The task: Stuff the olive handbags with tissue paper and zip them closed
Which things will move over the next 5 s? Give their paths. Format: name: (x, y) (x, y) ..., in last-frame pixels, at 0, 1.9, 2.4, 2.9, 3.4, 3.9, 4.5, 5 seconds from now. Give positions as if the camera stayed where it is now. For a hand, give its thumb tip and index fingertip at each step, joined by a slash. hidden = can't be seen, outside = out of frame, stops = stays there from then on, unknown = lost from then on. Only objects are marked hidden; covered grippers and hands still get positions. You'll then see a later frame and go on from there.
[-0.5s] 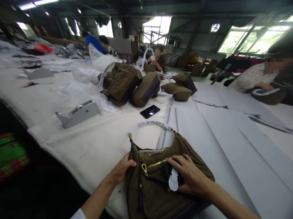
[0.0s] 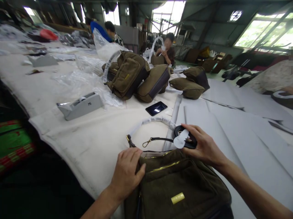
olive handbag with gold zipper: (176, 190) (107, 150) stops
coiled black strap with gold clasp: (184, 137) (132, 135) stops
white tissue paper sheet: (254, 152) outside (269, 205) (264, 191) (251, 184) (251, 189) (245, 185) (247, 193)
right hand: (183, 146)/(181, 125) outside unknown

